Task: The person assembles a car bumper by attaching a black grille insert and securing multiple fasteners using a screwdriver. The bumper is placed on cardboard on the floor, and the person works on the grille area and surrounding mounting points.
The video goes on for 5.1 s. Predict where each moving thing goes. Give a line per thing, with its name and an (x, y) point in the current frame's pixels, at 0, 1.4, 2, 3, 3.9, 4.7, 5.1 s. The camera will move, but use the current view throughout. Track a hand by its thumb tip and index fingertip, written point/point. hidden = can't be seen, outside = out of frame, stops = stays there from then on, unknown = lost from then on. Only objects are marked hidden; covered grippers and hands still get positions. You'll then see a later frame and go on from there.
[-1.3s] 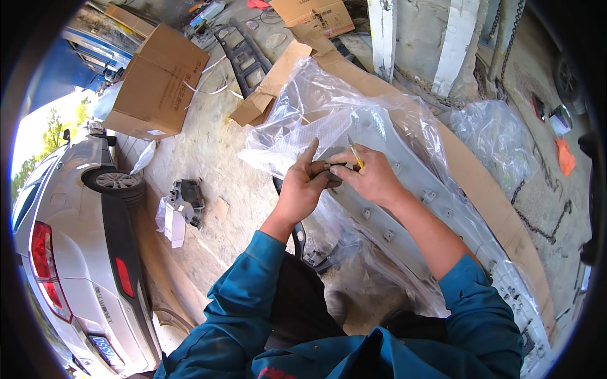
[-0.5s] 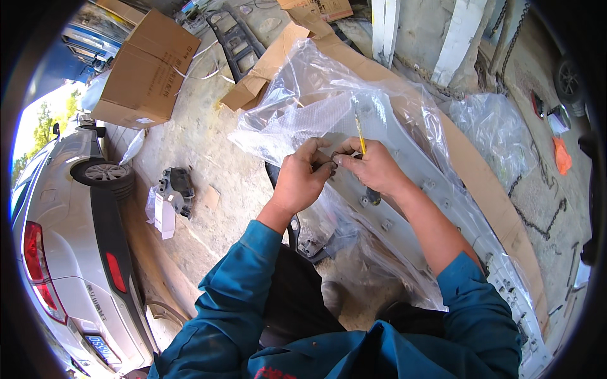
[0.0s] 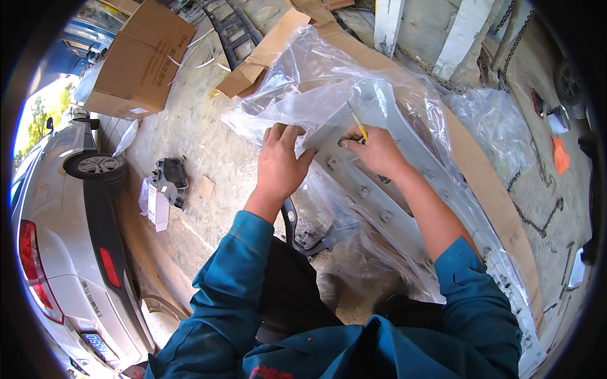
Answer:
screwdriver with dark handle and yellow shaft: (370, 144) (394, 89) (365, 90) (393, 112) (414, 166) (404, 120) (392, 125)
small metal clip nut: (341, 142) hidden hidden hidden hidden (373, 99) (373, 99)
left hand: (313, 152)/(302, 133) (314, 156)/(309, 132) (308, 150)/(309, 127) (347, 113)/(336, 105) (341, 103)/(353, 91) (340, 74)/(333, 99) (342, 81)/(328, 95)
right hand: (345, 145)/(346, 140) (380, 94)/(379, 88) (379, 96)/(371, 95) (392, 108)/(389, 99) (427, 184)/(405, 169) (412, 134)/(410, 123) (405, 139)/(400, 126)

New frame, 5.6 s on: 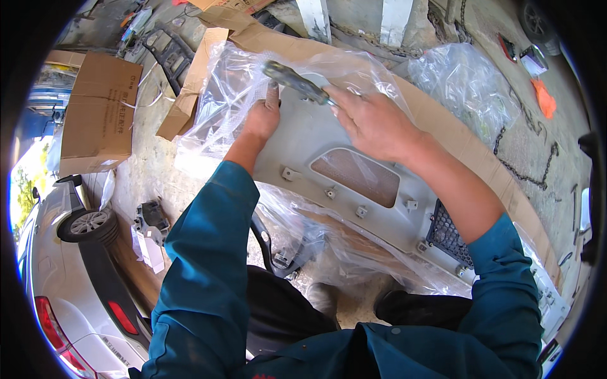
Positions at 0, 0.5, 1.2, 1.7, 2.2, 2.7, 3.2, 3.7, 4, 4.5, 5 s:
screwdriver with dark handle and yellow shaft: (327, 100) (330, 91) (433, 238) (436, 258) stops
small metal clip nut: hidden hidden hidden hidden (510, 254) (502, 257) (505, 222) (316, 164) (299, 164) stops
left hand: (275, 83)/(273, 105) (272, 84)/(270, 111) (295, 105)/(283, 96) (273, 98)/(264, 89) (268, 98)/(255, 91) (268, 109)/(259, 92) (295, 107)/(288, 90) (299, 109)/(295, 100) (303, 106)/(300, 98) (305, 102)/(299, 94) (305, 105)/(298, 99)
right hand: (340, 114)/(332, 91) (341, 105)/(339, 87) (443, 249)/(442, 243) (491, 256)/(491, 250) (507, 255)/(509, 252) (501, 252)/(501, 256) (506, 223)/(503, 217) (325, 165)/(323, 162) (302, 163)/(299, 160) (305, 159)/(302, 157) (302, 163)/(297, 159)

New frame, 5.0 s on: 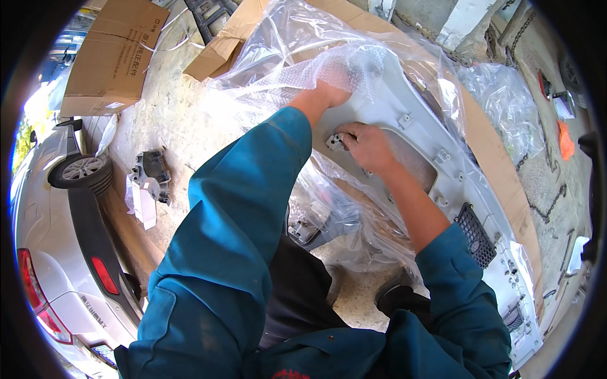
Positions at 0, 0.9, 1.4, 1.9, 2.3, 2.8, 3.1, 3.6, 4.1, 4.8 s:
screwdriver with dark handle and yellow shaft: (449, 260) (449, 260) (449, 260) (449, 260) (449, 260) (451, 259) (431, 185) (413, 124) (437, 215) (447, 258)
left hand: (360, 78)/(350, 70) (360, 80)/(351, 74) (358, 82)/(350, 75) (351, 79)/(343, 72) (362, 75)/(363, 57) (339, 72)/(335, 62) (347, 81)/(343, 71) (350, 84)/(343, 77) (341, 81)/(337, 70) (296, 75)/(293, 68)
right hand: (343, 136)/(338, 130) (331, 146)/(343, 135) (330, 146)/(336, 136) (335, 151)/(337, 138) (436, 218)/(434, 212) (450, 266)/(453, 263) (431, 195)/(433, 192) (409, 136)/(402, 142) (442, 228)/(444, 225) (506, 272)/(507, 270)

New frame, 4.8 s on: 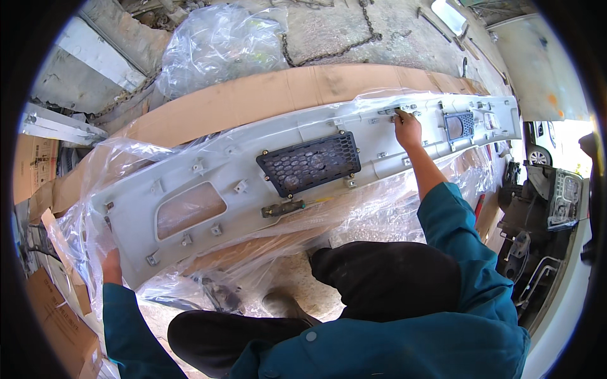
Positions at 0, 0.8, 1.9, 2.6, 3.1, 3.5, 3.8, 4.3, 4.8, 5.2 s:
small metal clip nut: (397, 112) (353, 111) (249, 154) (247, 148) (245, 149) (242, 147) (237, 148) (235, 148) (236, 149) (229, 151)
left hand: (111, 240)/(108, 235) (117, 219)/(112, 214) (117, 215)/(110, 210) (117, 216)/(112, 211) (117, 218)/(110, 211) (115, 218)/(111, 212) (116, 218)/(110, 209) (117, 219)/(113, 213) stops
right hand: (396, 116)/(396, 112) (361, 103)/(353, 110) (249, 150)/(250, 154) (245, 149)/(244, 153) (244, 150)/(243, 154) (247, 151)/(249, 144) (246, 156)/(239, 142) (244, 156)/(237, 143) (243, 154)/(241, 144) (329, 199)/(327, 194)

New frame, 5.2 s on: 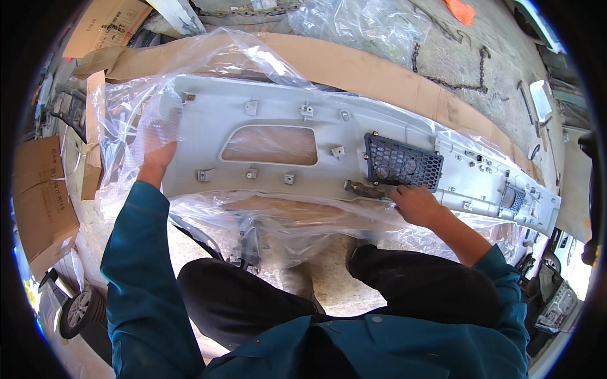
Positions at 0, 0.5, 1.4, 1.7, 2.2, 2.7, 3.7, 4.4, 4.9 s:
screwdriver with dark handle and yellow shaft: (383, 196) (395, 142) (373, 139) (362, 129) (376, 136) (426, 124) (449, 258) (444, 248) (492, 269)
left hand: (177, 119)/(174, 112) (177, 121)/(172, 114) (182, 122)/(176, 111) (183, 122)/(177, 112) (181, 121)/(175, 113) (179, 123)/(175, 116) (266, 119)/(258, 112) (464, 153)/(457, 147) (451, 158)/(453, 153)
right hand: (397, 203)/(397, 198) (426, 138)/(430, 139) (399, 118)/(401, 119) (390, 109)/(391, 113) (399, 116)/(403, 116) (453, 139)/(460, 143) (441, 263)/(434, 266) (442, 251)/(437, 251) (491, 272)/(487, 273)

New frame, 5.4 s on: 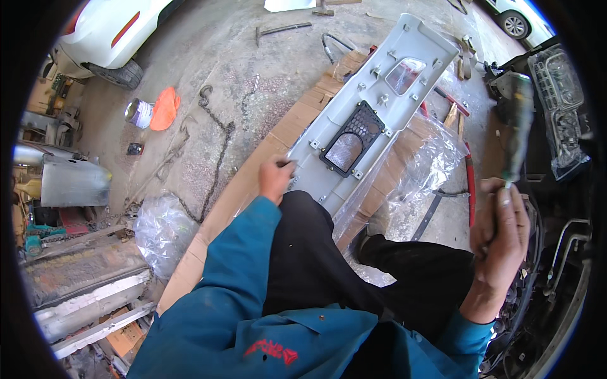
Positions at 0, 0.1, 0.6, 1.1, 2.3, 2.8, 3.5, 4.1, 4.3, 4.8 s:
screwdriver with dark handle and yellow shaft: (508, 180) (481, 163) (494, 142) (497, 146) (502, 158) (504, 162) (497, 159) (499, 161) (501, 165) (479, 166)
small metal clip nut: (288, 163) (302, 155) (309, 155) (306, 157) (307, 155) stops
left hand: (290, 169)/(287, 166) (300, 155)/(299, 153) (306, 156)/(307, 154) (307, 159)/(307, 155) (303, 154)/(304, 153) (303, 152)/(304, 151) (307, 153)/(304, 151) (304, 152)/(308, 153) stops
right hand: (505, 188)/(482, 181) (487, 174)/(463, 171) (490, 154)/(472, 150) (493, 159)/(475, 155) (497, 174)/(479, 166) (497, 178)/(481, 171) (488, 172)/(475, 171) (491, 173)/(478, 172) (493, 175)/(482, 175) (473, 172)/(465, 176)

